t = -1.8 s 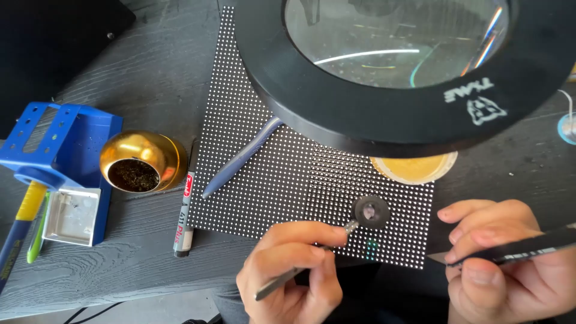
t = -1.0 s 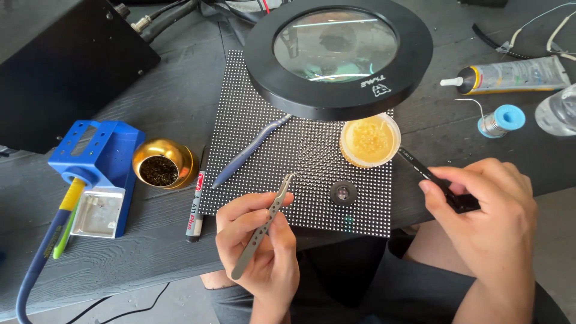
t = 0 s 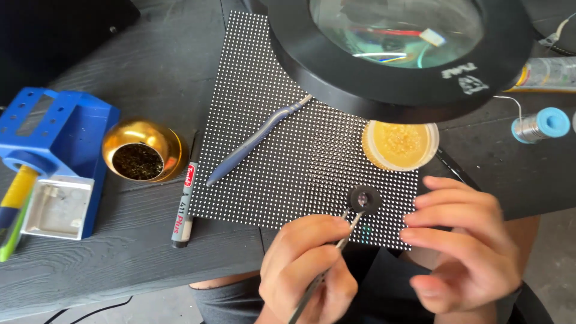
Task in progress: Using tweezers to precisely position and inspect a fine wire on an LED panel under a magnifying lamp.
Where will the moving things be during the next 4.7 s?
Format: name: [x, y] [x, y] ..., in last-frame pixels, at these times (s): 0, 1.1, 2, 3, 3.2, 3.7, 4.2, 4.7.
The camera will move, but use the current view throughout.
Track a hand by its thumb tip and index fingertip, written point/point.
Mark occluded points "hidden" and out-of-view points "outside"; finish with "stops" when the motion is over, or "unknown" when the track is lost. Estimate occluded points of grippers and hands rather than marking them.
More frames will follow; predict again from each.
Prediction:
silver curved-tip tweezers: [326, 268] [340, 250] [352, 241] [356, 241] stops
left hand: [337, 254]/[332, 254] [336, 256]/[339, 249] [346, 233]/[354, 240] [351, 233]/[358, 242] [355, 234]/[357, 239] [355, 233]/[358, 241] stops
right hand: [425, 287]/[409, 232] [332, 234]/[344, 197] [348, 222]/[360, 199] [352, 225]/[359, 200] [351, 226]/[360, 199] [351, 226]/[360, 199] [351, 224]/[361, 200] [353, 222]/[360, 199]

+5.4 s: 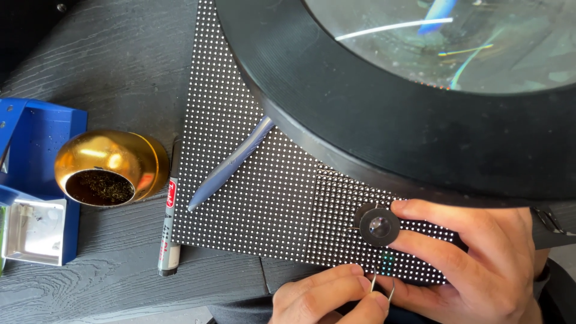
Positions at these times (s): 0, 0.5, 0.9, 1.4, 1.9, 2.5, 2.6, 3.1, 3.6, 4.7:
left hand: [376, 279]/[384, 303] [381, 283]/[387, 303] [380, 285]/[383, 305] [382, 287]/[387, 306] [383, 284]/[392, 299] [384, 286]/[392, 299] [384, 286]/[392, 299] [383, 284]/[395, 304] [384, 286]/[392, 299] [388, 291]/[391, 302]

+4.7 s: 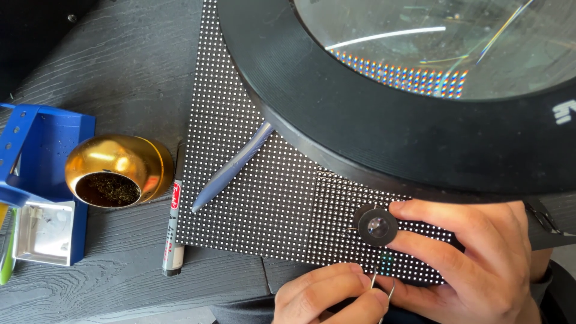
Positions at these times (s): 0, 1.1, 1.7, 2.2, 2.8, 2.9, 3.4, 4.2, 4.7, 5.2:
silver curved-tip tweezers: [383, 293] [384, 295] [386, 294] [395, 289] [412, 287] [410, 286] [413, 286] [413, 288] [402, 288] [415, 298]
left hand: [383, 287]/[386, 297] [385, 290]/[386, 298] [386, 299]/[389, 295] [381, 302]/[392, 296] [402, 287]/[410, 292] [405, 288]/[406, 296] [412, 284]/[410, 288] [410, 285]/[411, 293] [392, 299]/[394, 298] [415, 304]/[425, 314]
right hand: [373, 271]/[382, 231] [375, 270]/[384, 233] [379, 271]/[384, 234] [386, 270]/[392, 232] [402, 268]/[408, 232] [399, 266]/[411, 229] [397, 265]/[407, 229] [400, 263]/[410, 226] [406, 262]/[416, 230] [442, 274]/[443, 241]

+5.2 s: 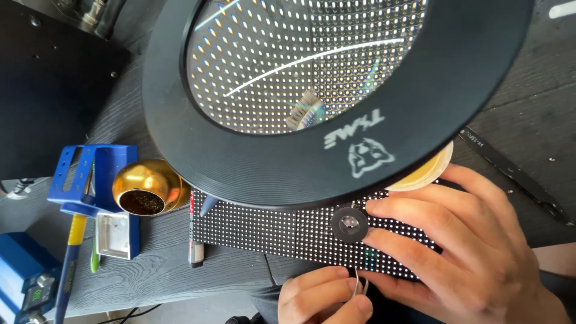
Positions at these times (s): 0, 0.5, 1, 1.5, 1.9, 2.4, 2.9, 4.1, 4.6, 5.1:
left hand: [362, 294]/[365, 302] [363, 300]/[363, 301] [359, 290]/[362, 292] [362, 310]/[363, 287] [361, 307]/[365, 289] [360, 308]/[364, 288] [359, 304]/[362, 289] [359, 291]/[362, 292] [359, 308]/[362, 291] [359, 304]/[362, 289]

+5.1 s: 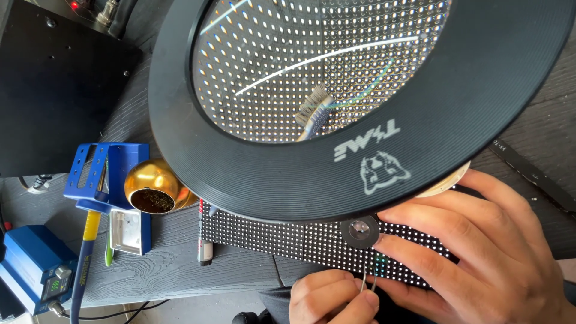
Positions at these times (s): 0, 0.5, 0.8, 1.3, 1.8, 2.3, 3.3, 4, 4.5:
silver curved-tip tweezers: [368, 285] [366, 288] [367, 287] [367, 285] [367, 286] [367, 286] [303, 299] [306, 286] [303, 283]
left hand: [368, 310]/[372, 294] [365, 292]/[371, 301] [368, 296]/[371, 297] [364, 316]/[372, 296] [366, 293]/[372, 298] [370, 313]/[371, 295] [327, 290]/[230, 287] [334, 277]/[220, 266] [332, 273]/[219, 264]
right hand: [377, 275]/[385, 240] [373, 273]/[381, 239] [372, 271]/[377, 237] [376, 275]/[377, 237] [375, 272]/[383, 239] [377, 275]/[381, 238] [373, 275]/[385, 239] [367, 268]/[380, 233] [366, 262]/[376, 228]

